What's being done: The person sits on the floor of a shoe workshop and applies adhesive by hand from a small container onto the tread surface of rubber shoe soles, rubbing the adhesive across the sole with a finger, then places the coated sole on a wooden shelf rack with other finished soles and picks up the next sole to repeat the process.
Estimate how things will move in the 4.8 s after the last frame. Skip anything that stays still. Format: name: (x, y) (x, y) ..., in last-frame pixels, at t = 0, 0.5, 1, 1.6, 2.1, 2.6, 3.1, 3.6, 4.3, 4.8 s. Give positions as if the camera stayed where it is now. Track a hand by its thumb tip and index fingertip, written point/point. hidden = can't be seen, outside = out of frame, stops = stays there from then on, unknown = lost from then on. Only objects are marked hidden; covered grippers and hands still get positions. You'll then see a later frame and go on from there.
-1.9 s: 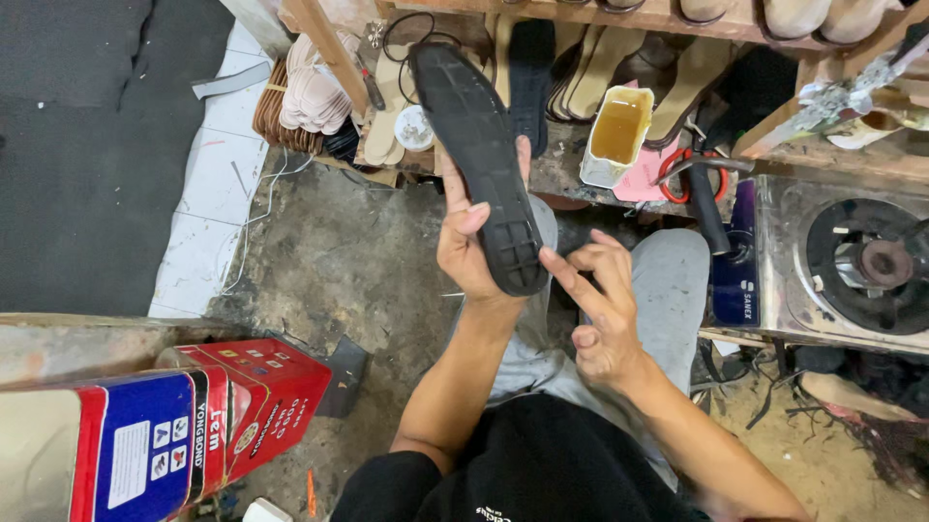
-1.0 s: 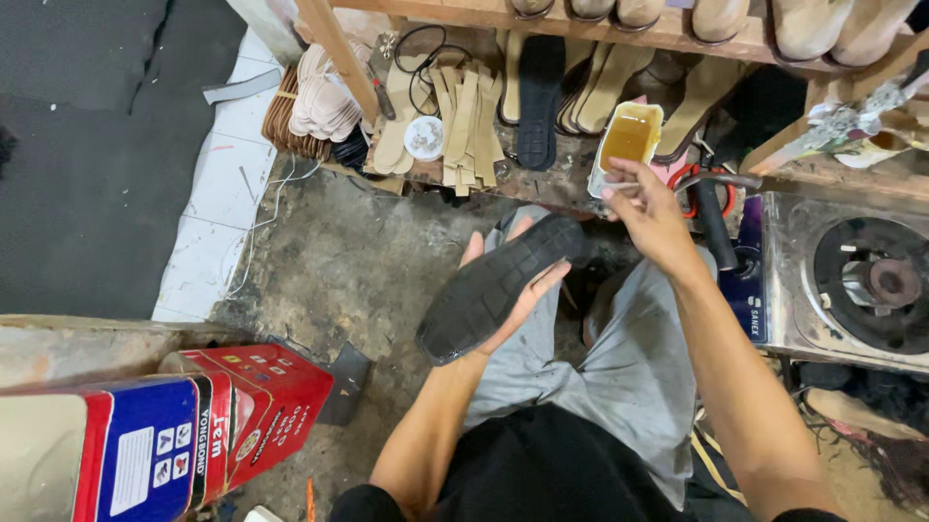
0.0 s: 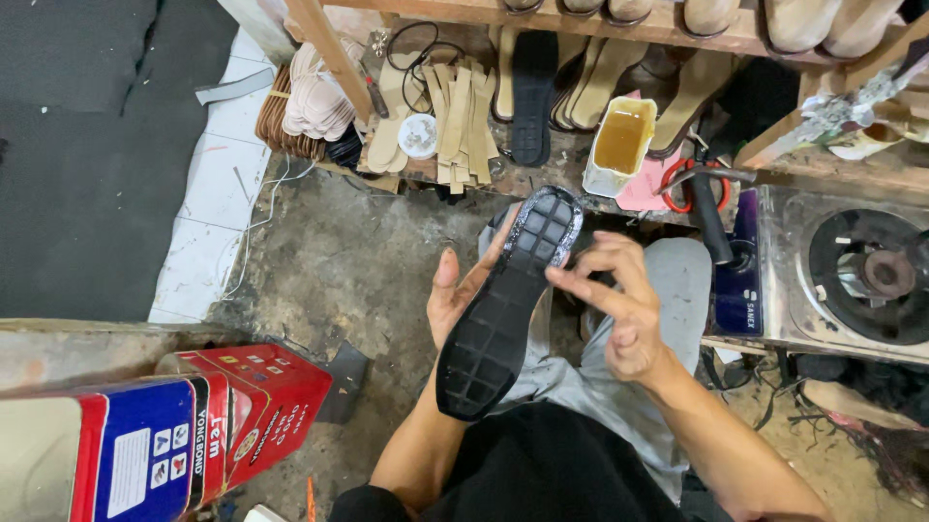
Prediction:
black rubber shoe sole: (508, 302) (505, 285) (523, 255) (517, 239) (528, 229) (570, 222) (547, 247) (577, 223) outside hidden
left hand: (443, 247)/(526, 212) (458, 234)/(523, 214) (470, 259)/(521, 193) (466, 236)/(528, 196) (490, 191)/(555, 186) (519, 201)/(597, 183) (509, 220)/(568, 211) (534, 207)/(584, 210) outside unknown
right hand: (627, 328)/(553, 270) (574, 353)/(528, 295) (580, 316)/(549, 249) (568, 342)/(538, 283) (677, 269)/(676, 218) (654, 193)/(650, 147) (647, 184)/(633, 170) (615, 306)/(573, 241) (673, 267)/(694, 232) (674, 263)/(689, 236)

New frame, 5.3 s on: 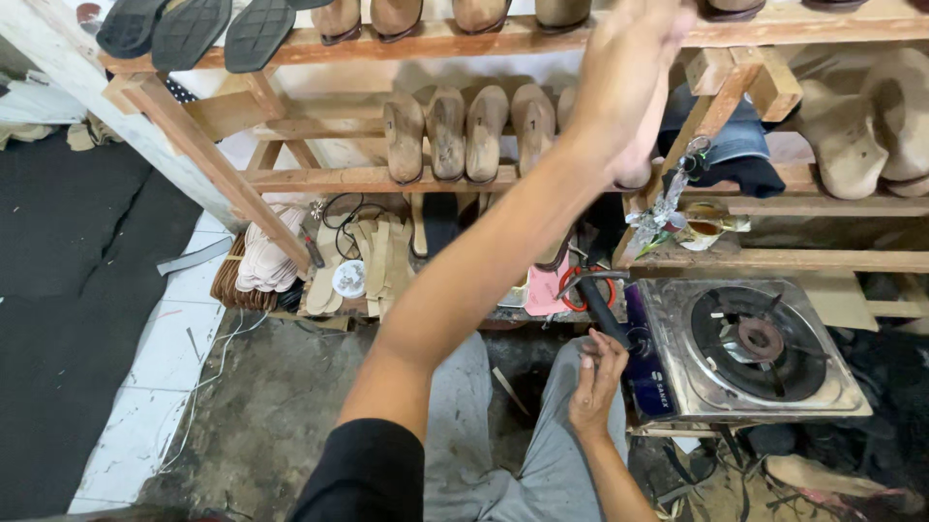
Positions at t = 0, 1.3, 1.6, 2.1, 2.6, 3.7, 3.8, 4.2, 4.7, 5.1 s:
black rubber shoe sole: (440, 225) (434, 469) (433, 434) (441, 312) (435, 307) (418, 415) (413, 415) (403, 403) (421, 396) (422, 385)
left hand: (673, 22)/outside (408, 410)/(443, 394) (426, 397)/(442, 374) (411, 313)/(446, 265) (401, 304)/(442, 258) (405, 376)/(453, 344) (398, 380)/(447, 345) (378, 388)/(435, 359) (391, 380)/(431, 354) (393, 364)/(433, 351)
right hand: (588, 356)/(592, 332) (502, 294)/(515, 258) (511, 288)/(525, 268) (544, 376)/(488, 327) (521, 432)/(482, 363) (508, 280)/(516, 261) (506, 288)/(517, 269) (547, 326)/(494, 316) (507, 431)/(462, 372) (479, 461)/(443, 397)

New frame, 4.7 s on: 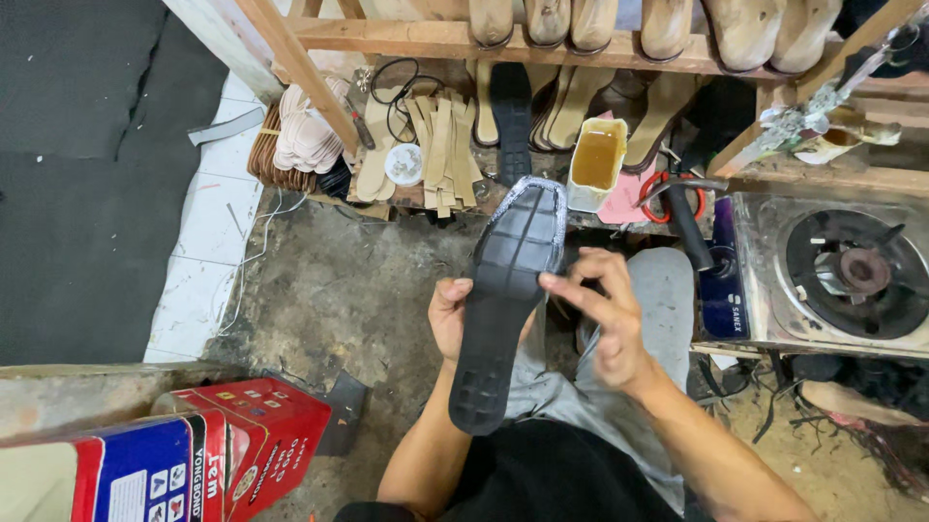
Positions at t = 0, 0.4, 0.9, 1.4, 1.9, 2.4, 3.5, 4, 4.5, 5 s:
black rubber shoe sole: (507, 302) (509, 290) (498, 273) (509, 246) (532, 201) (486, 187) (489, 308) (505, 302) (496, 293) (495, 280)
left hand: (463, 279)/(509, 256) (466, 263)/(513, 254) (461, 249)/(500, 230) (473, 262)/(503, 205) (491, 234)/(517, 159) (472, 230)/(453, 137) (439, 257)/(508, 225) (447, 252)/(523, 219) (450, 247)/(515, 221) (454, 256)/(501, 226)
right hand: (609, 349)/(547, 280) (574, 374)/(525, 303) (589, 205)/(580, 188) (590, 207)/(593, 208) (626, 346)/(551, 292) (601, 359)/(553, 286) (600, 201)/(589, 208) (617, 328)/(555, 267) (573, 343)/(537, 291) (588, 184)/(603, 165)

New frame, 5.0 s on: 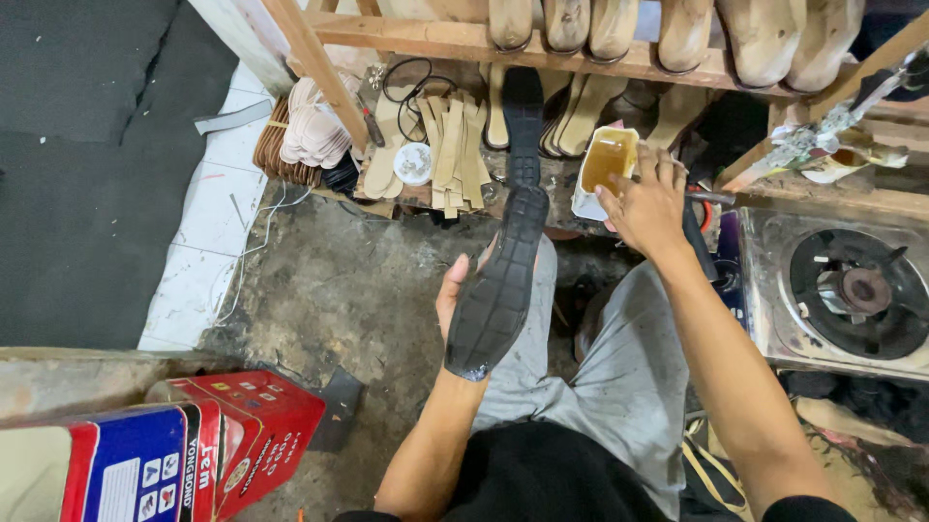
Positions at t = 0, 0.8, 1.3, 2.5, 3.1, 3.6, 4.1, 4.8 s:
black rubber shoe sole: (501, 283) (531, 246) (528, 240) (528, 254) outside outside outside hidden
left hand: (461, 257)/(509, 229) (473, 227)/(536, 198) (461, 222)/(538, 185) (489, 218)/(549, 202) outside unknown
right hand: (597, 192)/(611, 174) (620, 311)/(577, 248) (638, 315)/(567, 265) (602, 382)/(571, 315) (647, 288)/(659, 263) (652, 286)/(661, 260) (657, 286)/(668, 260) (662, 284)/(671, 258)

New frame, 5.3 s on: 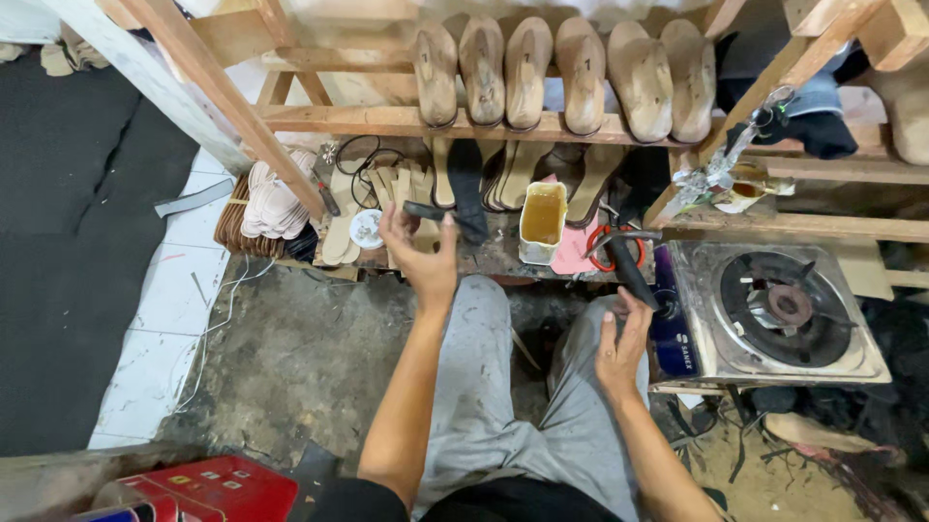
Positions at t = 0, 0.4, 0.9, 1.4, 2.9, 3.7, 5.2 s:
black rubber shoe sole: (443, 218) (402, 353) (447, 317) (495, 262) (447, 341) (455, 355) (447, 339)
left hand: (446, 227)/(402, 213) (368, 321)/(407, 297) (407, 304)/(448, 285) (450, 255)/(499, 223) (428, 321)/(478, 289) (418, 356)/(476, 314) (424, 328)/(460, 287)
right hand: (605, 312)/(621, 288) (536, 254)/(551, 218) (544, 249)/(555, 252) (583, 362)/(530, 299) (546, 229)/(547, 207) (599, 313)/(530, 274) (555, 246)/(545, 262)

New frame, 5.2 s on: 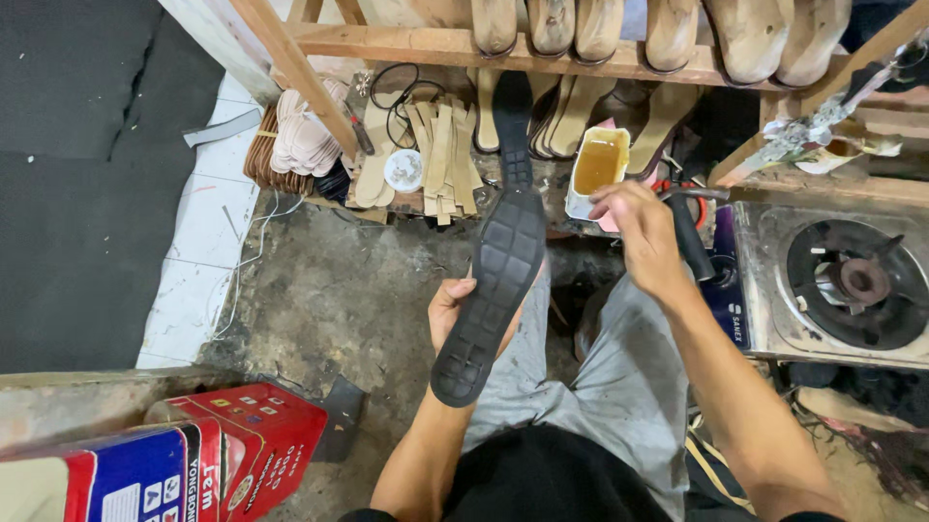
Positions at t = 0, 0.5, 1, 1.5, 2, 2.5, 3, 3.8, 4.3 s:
black rubber shoe sole: (491, 297) (515, 282) (506, 270) (493, 257) (544, 225) (545, 205) (427, 195) (485, 314) (510, 314)
left hand: (465, 283)/(506, 241) (485, 277)/(522, 237) (479, 255)/(516, 235) (459, 255)/(502, 221) (501, 256)/(534, 185) (504, 243)/(526, 158) (503, 270)/(395, 201) (440, 262)/(507, 233) (447, 264)/(535, 227)
right hand: (614, 202)/(596, 219) (617, 348)/(549, 286) (583, 399)/(529, 336) (586, 188)/(599, 177) (651, 311)/(570, 260) (623, 357)/(565, 284) (612, 387)/(552, 310) (587, 190)/(599, 178) (672, 284)/(586, 227)

